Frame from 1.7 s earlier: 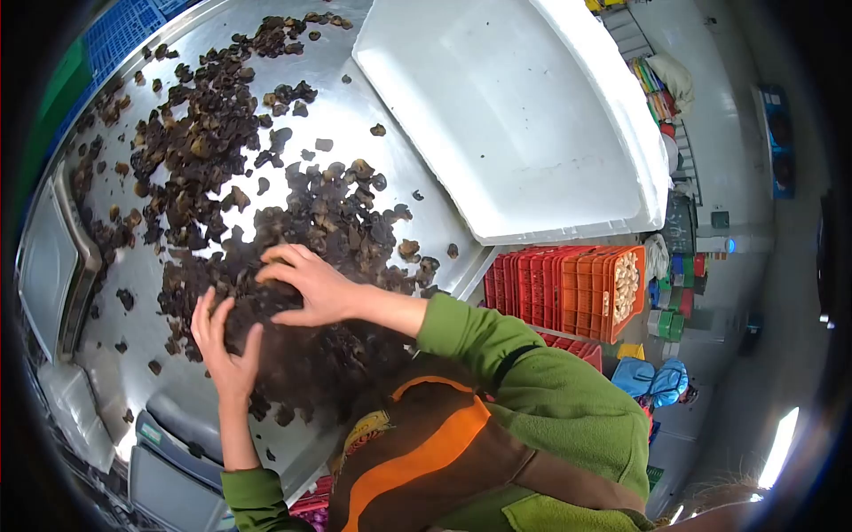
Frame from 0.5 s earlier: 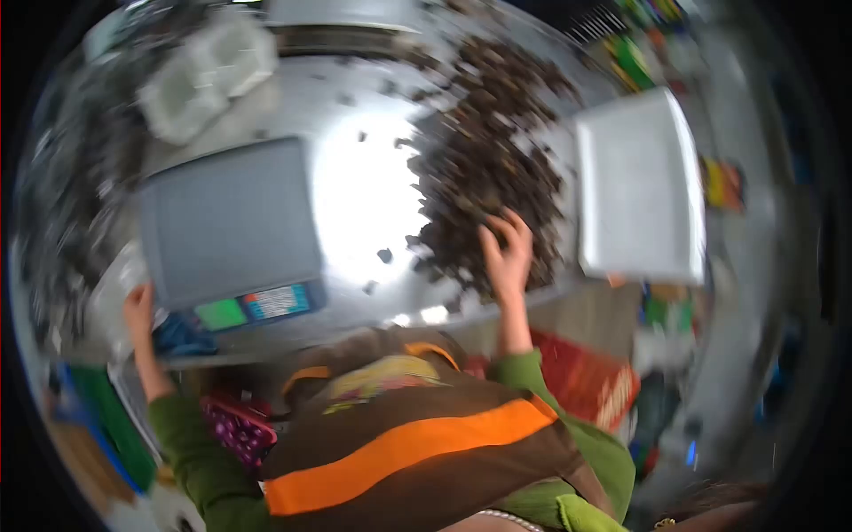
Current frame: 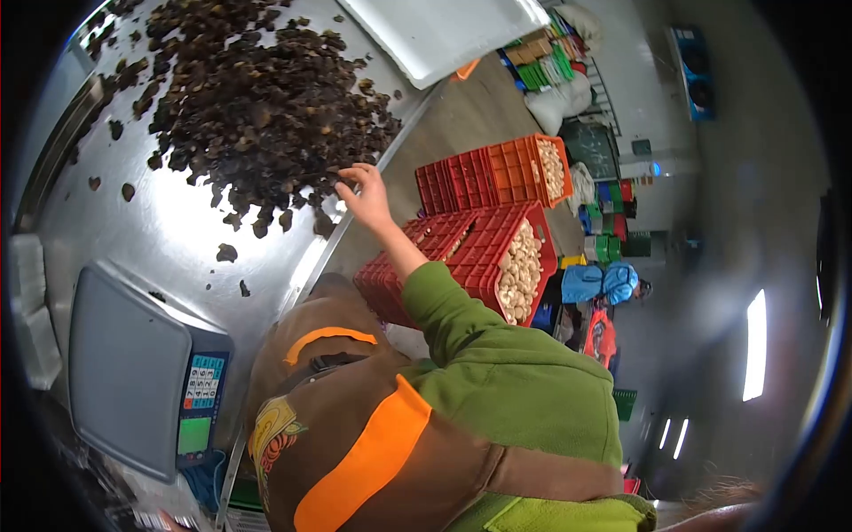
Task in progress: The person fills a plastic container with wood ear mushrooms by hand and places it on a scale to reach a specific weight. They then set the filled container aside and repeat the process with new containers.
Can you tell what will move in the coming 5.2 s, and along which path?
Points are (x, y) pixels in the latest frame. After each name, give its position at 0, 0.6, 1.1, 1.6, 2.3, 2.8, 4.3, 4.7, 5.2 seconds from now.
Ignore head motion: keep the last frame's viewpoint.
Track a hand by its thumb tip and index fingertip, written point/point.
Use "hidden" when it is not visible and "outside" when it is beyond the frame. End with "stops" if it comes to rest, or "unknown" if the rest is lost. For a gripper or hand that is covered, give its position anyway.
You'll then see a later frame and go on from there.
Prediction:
clear plastic clamshell container: (134, 468) (96, 398) (123, 358) (129, 356) (107, 370) (114, 358) (120, 363) stops
handful of wood ear mushrooms: hidden hidden hidden (311, 142) (121, 382) (126, 365) stops
left hand: (153, 502)/(156, 510) (141, 412)/(131, 414) (160, 389)/(152, 375) (174, 403)/(149, 373) (155, 388)/(80, 386) (142, 388)/(111, 388) (120, 466)/(112, 463) (121, 460)/(112, 456) (83, 433)/(83, 431)
right hand: (340, 186)/(345, 173) (359, 126)/(372, 131) (290, 136)/(328, 94) (309, 131)/(311, 118) (140, 394)/(116, 388) (152, 261)/(144, 235) (131, 357)/(110, 333) (108, 302)/(98, 291) (161, 265)/(158, 254)

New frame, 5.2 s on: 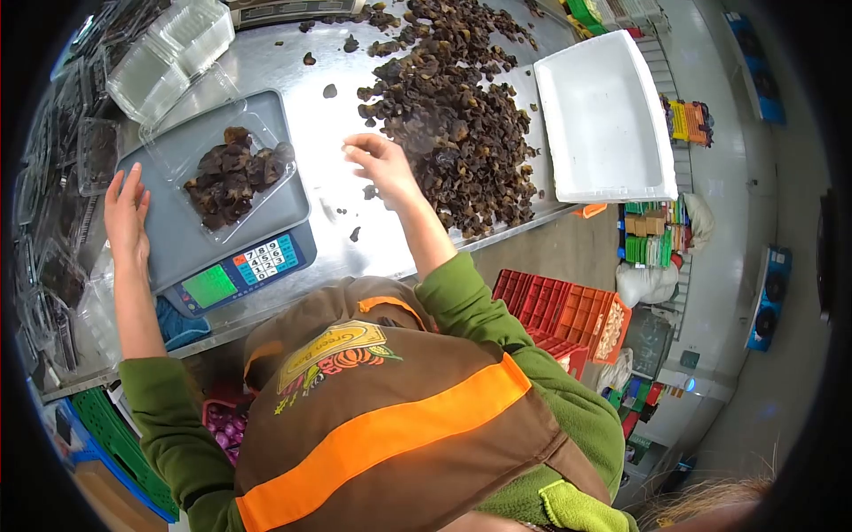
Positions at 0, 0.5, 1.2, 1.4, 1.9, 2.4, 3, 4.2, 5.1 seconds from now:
left hand: (136, 167)/(127, 172) (141, 149)/(147, 153) (138, 149)/(144, 153) (126, 140)/(143, 141) (153, 208)/(166, 187) (214, 236)/(205, 231) (41, 209)/(47, 193) unknown
right hand: (347, 151)/(345, 144) (283, 192)/(273, 170) (358, 248)/(358, 234) (350, 232)/(353, 221) (298, 152)/(298, 140) (291, 164)/(294, 164) (251, 189)/(252, 168) unknown

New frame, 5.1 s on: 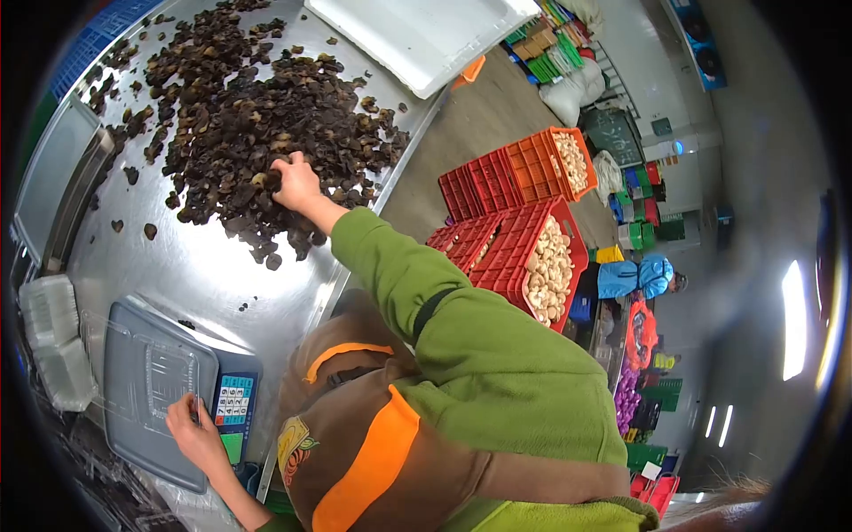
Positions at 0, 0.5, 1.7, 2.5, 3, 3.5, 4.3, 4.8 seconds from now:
clear plastic clamshell container: (165, 380) (161, 392) (159, 394) (159, 394) (154, 398) (157, 397) (155, 400) (166, 384)
handful of wood ear mushrooms: (273, 181) (186, 276) (166, 401) (166, 401) (166, 401) (166, 401) (161, 399) (166, 388)
left hand: (198, 406)/(189, 399) (185, 417)/(118, 418) (154, 467)/(131, 484) (153, 478)/(146, 476) (133, 438)/(127, 434) (160, 473)/(154, 469) (153, 447)/(146, 443) (199, 440)/(187, 436)
right hand: (276, 196)/(274, 168) (197, 306)/(175, 288) (209, 284)/(194, 273) (248, 210)/(234, 202) (167, 369)/(156, 363) (149, 302)/(133, 264) (80, 331)/(98, 341) (179, 347)/(171, 332)

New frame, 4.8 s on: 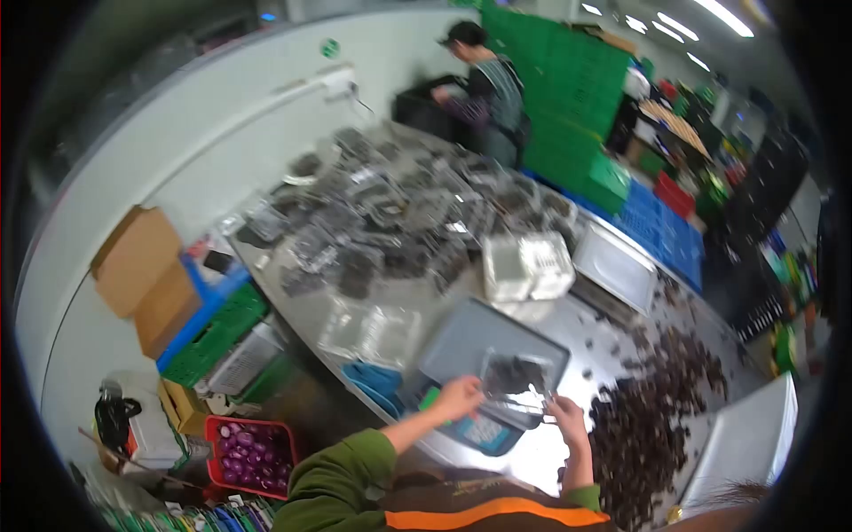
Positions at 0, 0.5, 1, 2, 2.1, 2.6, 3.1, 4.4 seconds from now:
clear plastic clamshell container: (516, 382) (514, 382) (467, 193) hidden hidden hidden hidden hidden
clear plastic clamshell container: hidden hidden hidden (368, 331) (369, 333) (413, 338) (496, 351) (496, 351)
handful of wood ear mushrooms: (514, 380) (515, 379) (467, 193) hidden hidden hidden hidden hidden
left hand: (482, 396)/(477, 383) (483, 393)/(481, 397) (450, 246)/(447, 241) (405, 343)/(393, 341) (401, 326)/(388, 327) (475, 370)/(474, 365) (566, 460)/(589, 440) (562, 413)/(587, 381)
right hand: (550, 404)/(552, 397) (543, 407)/(546, 406) (536, 358)/(540, 346) (571, 411)/(571, 408) (579, 417)/(580, 413) (631, 461)/(642, 459) (585, 527)/(610, 520) (571, 412)/(585, 387)

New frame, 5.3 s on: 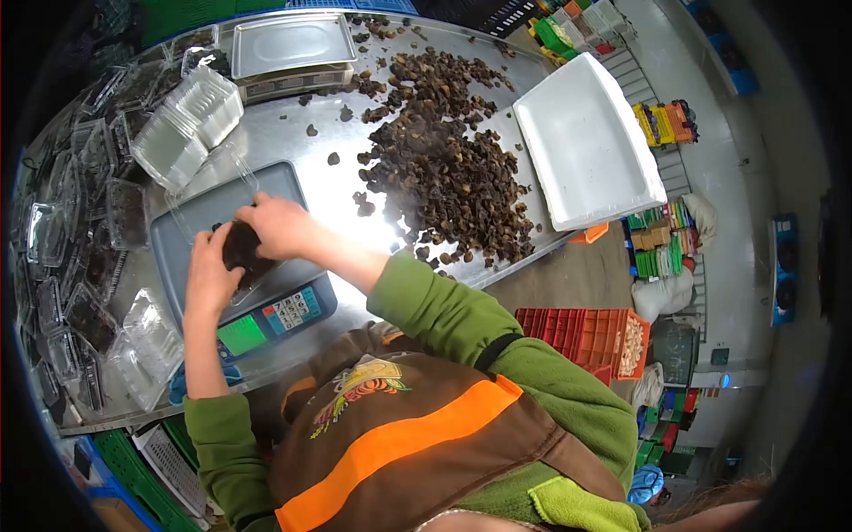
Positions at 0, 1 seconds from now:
left hand: (236, 271)/(226, 223) (148, 273)/(145, 263)
right hand: (264, 250)/(245, 215) (408, 270)/(420, 255)

